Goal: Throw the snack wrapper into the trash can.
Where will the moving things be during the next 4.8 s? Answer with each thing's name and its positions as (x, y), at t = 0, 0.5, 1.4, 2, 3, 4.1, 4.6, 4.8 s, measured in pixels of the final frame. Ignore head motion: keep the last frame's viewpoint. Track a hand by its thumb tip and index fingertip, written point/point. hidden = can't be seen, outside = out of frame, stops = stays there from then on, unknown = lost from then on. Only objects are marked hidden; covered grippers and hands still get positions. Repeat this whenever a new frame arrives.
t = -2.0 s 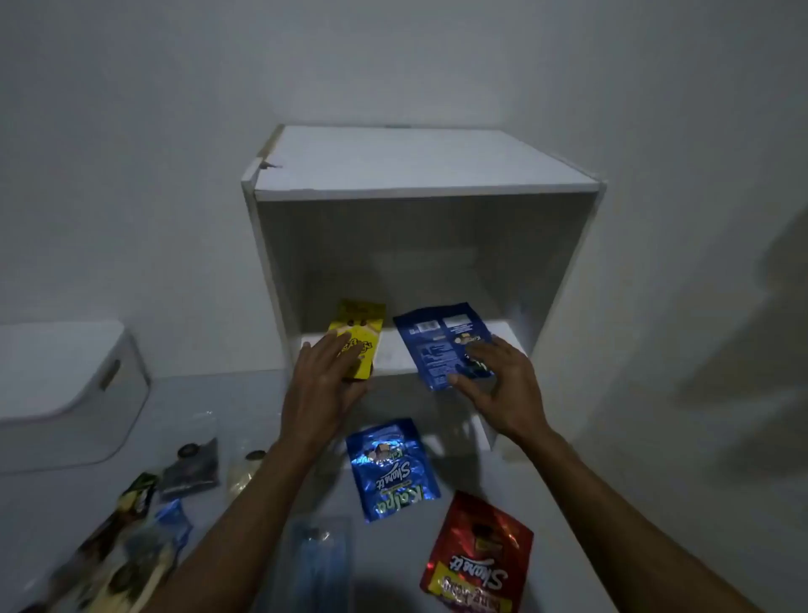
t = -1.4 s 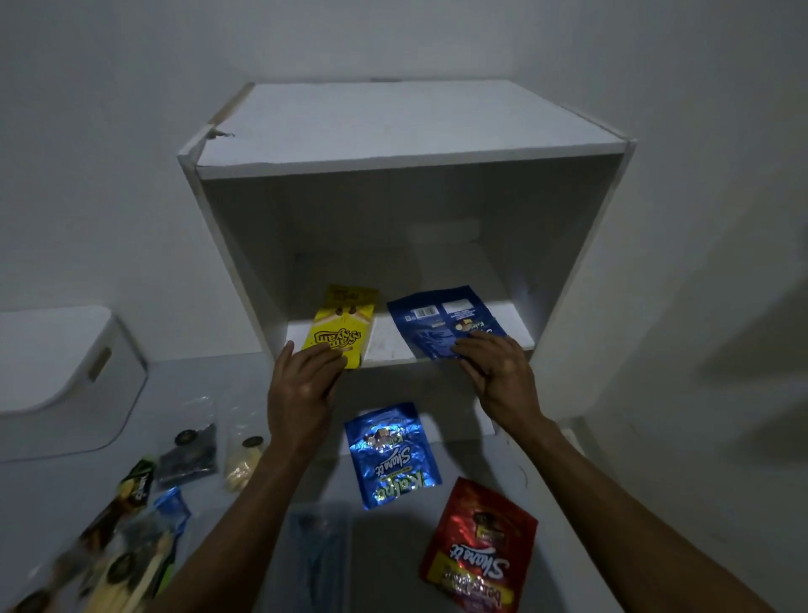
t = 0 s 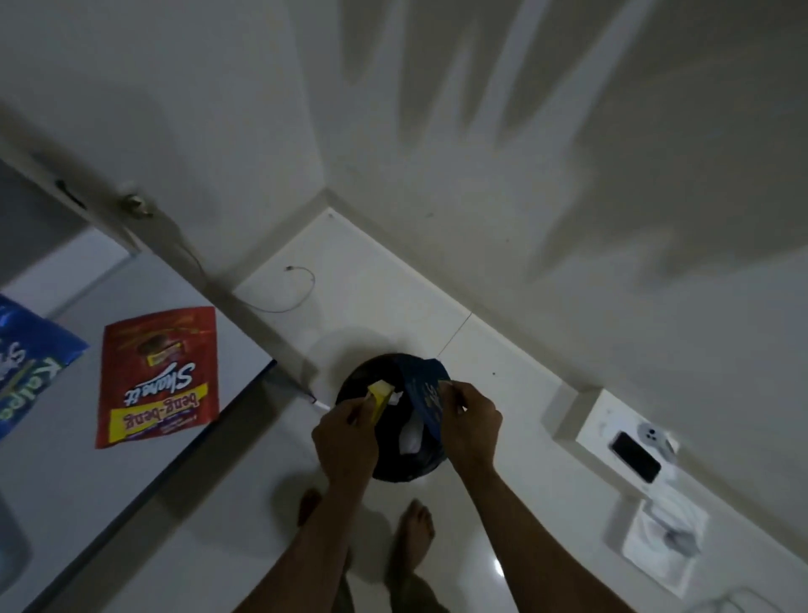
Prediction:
dark blue Kalpa wrapper: (424, 389) (405, 427) (405, 427) (405, 427) (405, 427) hidden hidden hidden
shiny blue Kalpa wrapper: (25, 360) (25, 360) (25, 360) (37, 360) (57, 331) (381, 407) (400, 419) (400, 419)
red Beng-Beng wrapper: (158, 375) (158, 375) (158, 375) (162, 377) (172, 334) (428, 411) (424, 464) (421, 494)
left hand: (367, 399)/(372, 410) (378, 390)/(366, 388) (47, 500)/(24, 503) outside outside (367, 397)/(368, 411) (383, 384)/(367, 377) (377, 386)/(358, 374)
right hand: (448, 389)/(443, 389) (431, 384)/(439, 379) (201, 389)/(212, 372) (113, 341)/(124, 305) (182, 283)/(187, 287) (452, 404)/(451, 404) (439, 390)/(451, 386) (440, 385)/(452, 381)

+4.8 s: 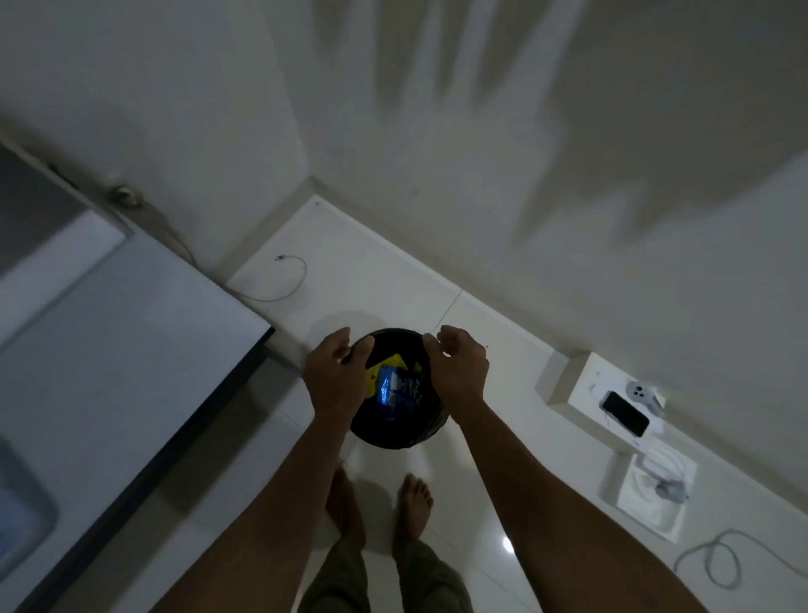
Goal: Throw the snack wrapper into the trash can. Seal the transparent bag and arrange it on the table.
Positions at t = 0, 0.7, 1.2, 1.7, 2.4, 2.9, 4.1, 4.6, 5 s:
red Beng-Beng wrapper: (415, 433) (403, 578) hidden hidden hidden hidden hidden hidden hidden
left hand: (369, 338)/(351, 331) (66, 491)/(33, 468) outside outside outside outside unknown
right hand: (428, 335)/(439, 333) (178, 395)/(193, 379) outside outside outside outside unknown

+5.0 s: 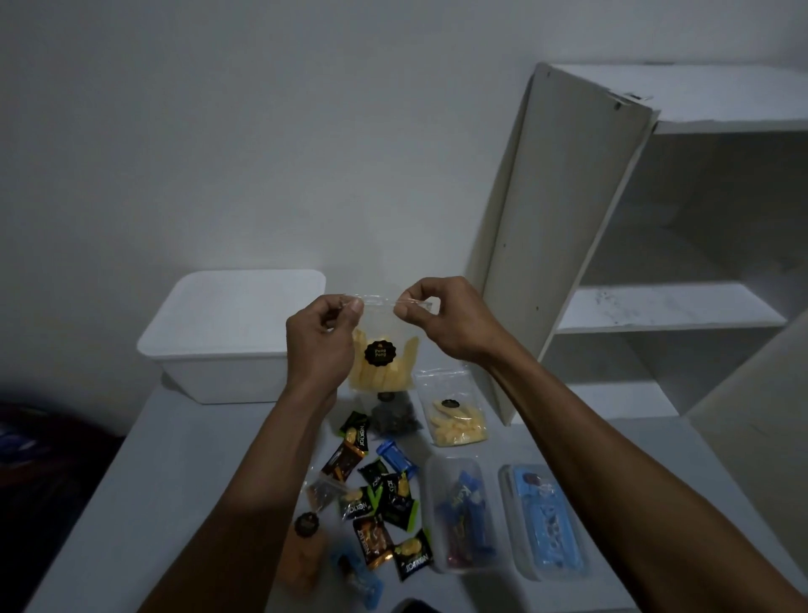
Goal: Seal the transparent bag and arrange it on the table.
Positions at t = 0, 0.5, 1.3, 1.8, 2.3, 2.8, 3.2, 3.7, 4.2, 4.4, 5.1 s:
clear bag of straight yellow sticks: (381, 350) (384, 343) (388, 342) (391, 350) (387, 357) (379, 349) (379, 348) (369, 382) (359, 389) (371, 369) (376, 307)
left hand: (357, 300)/(362, 302) (356, 296)/(360, 297) (358, 296)/(361, 298) (376, 304)/(381, 310) (381, 302)/(373, 317) (366, 313)/(375, 327) (373, 337)/(379, 340) (356, 336)/(359, 335) (341, 348)/(341, 348) (349, 338)/(351, 338) (359, 297)/(357, 296)
right hand: (397, 303)/(401, 307) (403, 300)/(411, 305) (412, 293)/(406, 302) (399, 301)/(398, 316) (392, 318)/(396, 330) (388, 333)/(387, 342) (386, 341)/(385, 353) (399, 342)/(397, 350) (399, 357)/(399, 364) (407, 344)/(407, 352) (395, 301)/(395, 306)

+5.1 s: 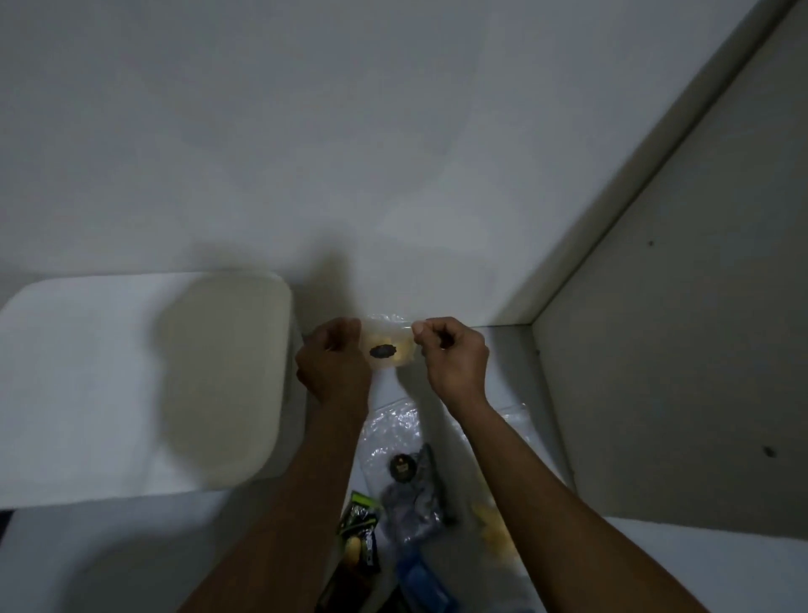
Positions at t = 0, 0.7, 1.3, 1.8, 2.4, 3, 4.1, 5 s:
clear bag of straight yellow sticks: (386, 345) (388, 327) (379, 330) stops
left hand: (354, 321)/(351, 319) (357, 308)/(340, 314) (285, 606)/(270, 592) outside outside outside outside outside
right hand: (418, 324)/(419, 332) (418, 318)/(428, 320) (376, 607)/(379, 599) outside outside outside outside outside

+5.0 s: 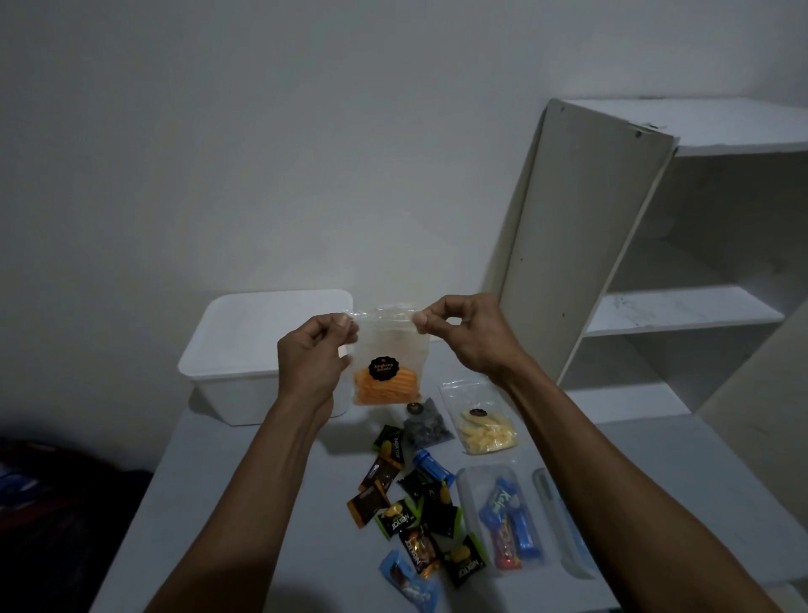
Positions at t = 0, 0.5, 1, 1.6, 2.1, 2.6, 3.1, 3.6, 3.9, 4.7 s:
clear bag of orange snacks: (385, 363) (384, 371) (382, 376) (385, 386) (399, 368) (413, 381) (448, 367) (449, 358) (446, 360) (445, 349)
left hand: (345, 318)/(353, 322) (365, 315)/(367, 320) (367, 329)/(376, 346) (375, 354)/(378, 367) (378, 327)/(381, 328) (388, 335)/(390, 335) (432, 315)/(431, 315) (441, 309)/(441, 307) (439, 306)/(437, 305) (404, 371)/(389, 373)
right hand: (417, 313)/(420, 324) (392, 326)/(399, 342) (386, 342)/(387, 352) (397, 362)/(397, 374) (429, 319)/(429, 329) (451, 342)/(449, 347) (478, 319)/(478, 323) (474, 310)/(476, 316) (470, 310)/(472, 315) (440, 372)/(439, 368)

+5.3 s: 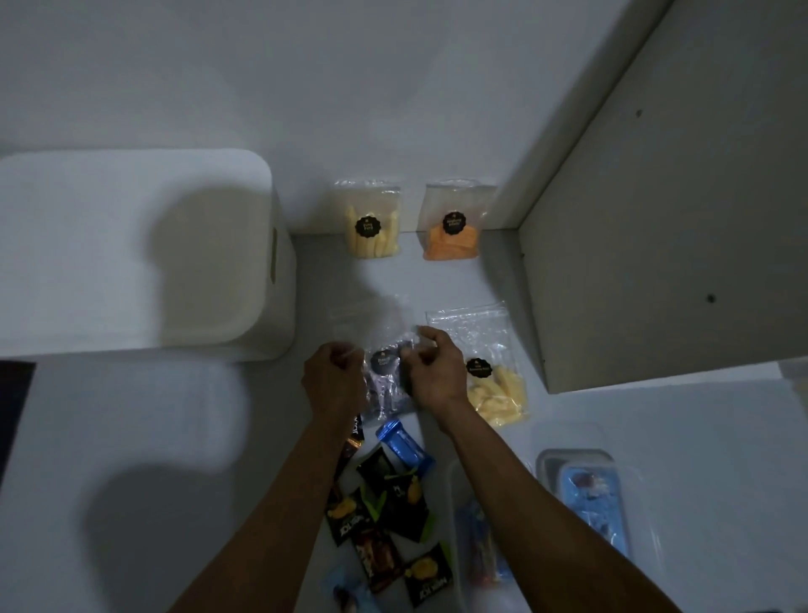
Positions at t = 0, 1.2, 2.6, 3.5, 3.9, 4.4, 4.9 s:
clear bag of dark snacks: (384, 369) (241, 540) (251, 547) (266, 536) (266, 548) (278, 555) (275, 542)
left hand: (360, 354)/(354, 347) (154, 480)/(158, 509) (153, 495)/(161, 509) (120, 472)/(134, 491) (172, 499)/(174, 505) (219, 511)/(188, 459) (198, 476)/(209, 536)
right hand: (405, 350)/(414, 331) (189, 510)/(220, 456) (279, 512)/(313, 494) (352, 488)/(371, 483) (281, 492)/(304, 483) (280, 514)/(313, 526) (266, 517)/(276, 531)

